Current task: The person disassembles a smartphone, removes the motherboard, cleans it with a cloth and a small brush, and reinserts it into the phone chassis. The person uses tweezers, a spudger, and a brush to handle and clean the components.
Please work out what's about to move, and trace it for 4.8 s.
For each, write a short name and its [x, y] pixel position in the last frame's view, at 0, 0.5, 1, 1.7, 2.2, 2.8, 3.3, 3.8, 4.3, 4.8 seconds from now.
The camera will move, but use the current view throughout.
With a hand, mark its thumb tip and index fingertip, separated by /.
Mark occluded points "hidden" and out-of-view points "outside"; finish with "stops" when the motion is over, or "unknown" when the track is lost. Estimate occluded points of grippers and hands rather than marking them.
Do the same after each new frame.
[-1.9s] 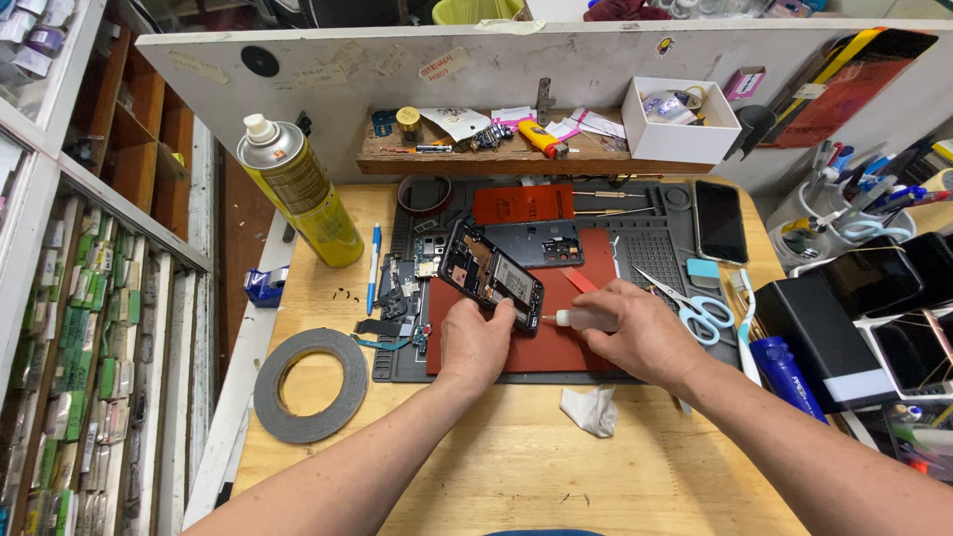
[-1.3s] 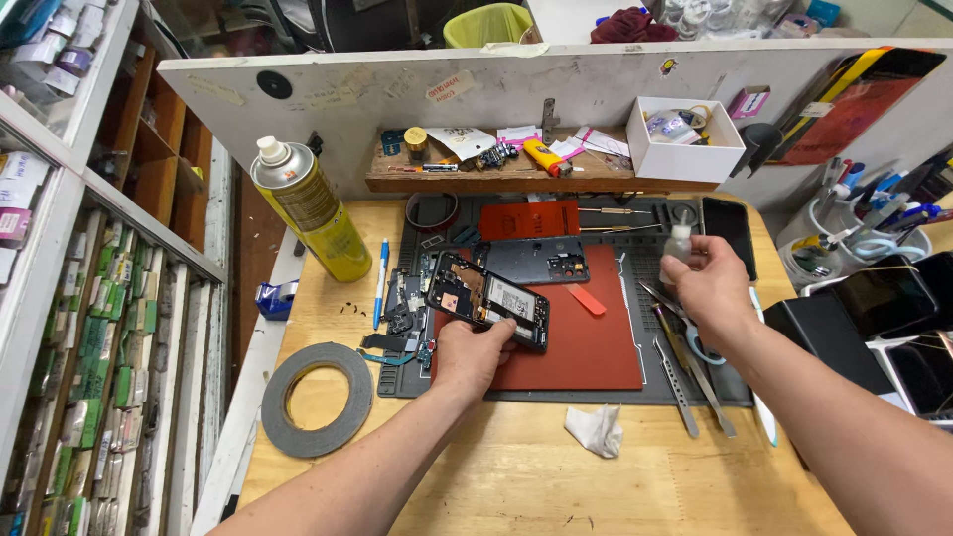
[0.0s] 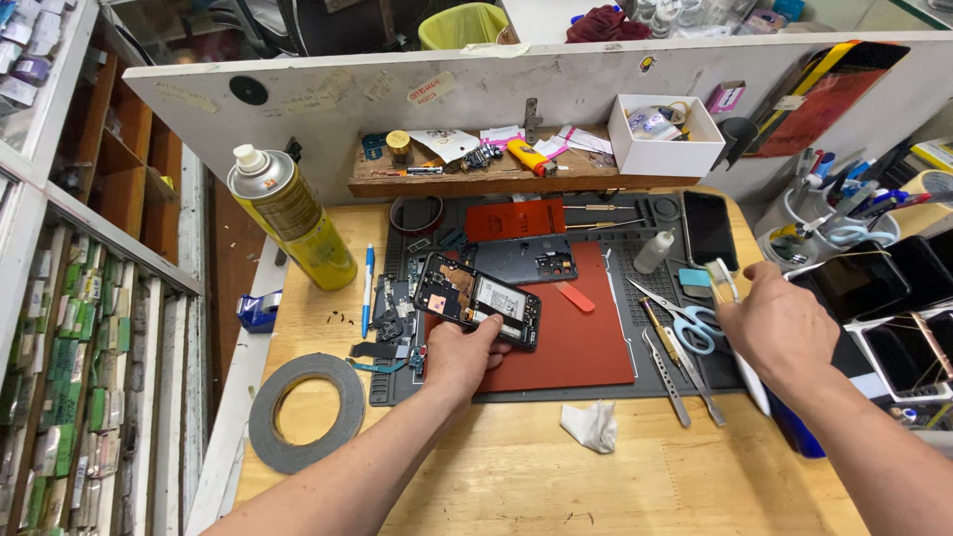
teal and white toothbrush: [740, 342] [574, 311] [559, 336] [550, 337] [549, 331] [548, 327] [547, 347] [550, 349] [556, 344] [559, 331]
right hand: [726, 306]/[753, 273] [591, 312]/[593, 313] [572, 335]/[576, 335] [564, 345]/[564, 337] [565, 338]/[569, 330] [570, 333]/[573, 330] [567, 351]/[568, 347] [564, 352]/[566, 347] [568, 348]/[571, 347] [570, 333]/[573, 330]

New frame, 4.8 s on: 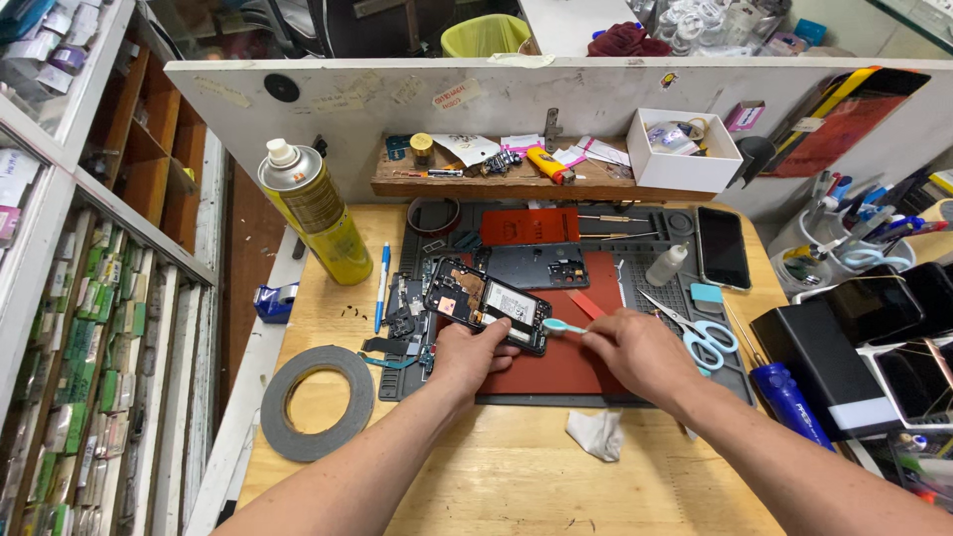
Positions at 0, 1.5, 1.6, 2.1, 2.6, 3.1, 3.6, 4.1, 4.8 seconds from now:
teal and white toothbrush: [584, 332] [579, 345] [593, 334] [592, 334] [594, 332] [591, 342] [583, 345] [579, 359] [589, 330]
right hand: [584, 339]/[587, 336] [581, 351]/[583, 347] [592, 343]/[595, 338] [591, 345]/[596, 343] [593, 344]/[597, 340] [591, 351]/[593, 346] [579, 350]/[582, 349] [582, 366]/[583, 360] [589, 337]/[593, 337]

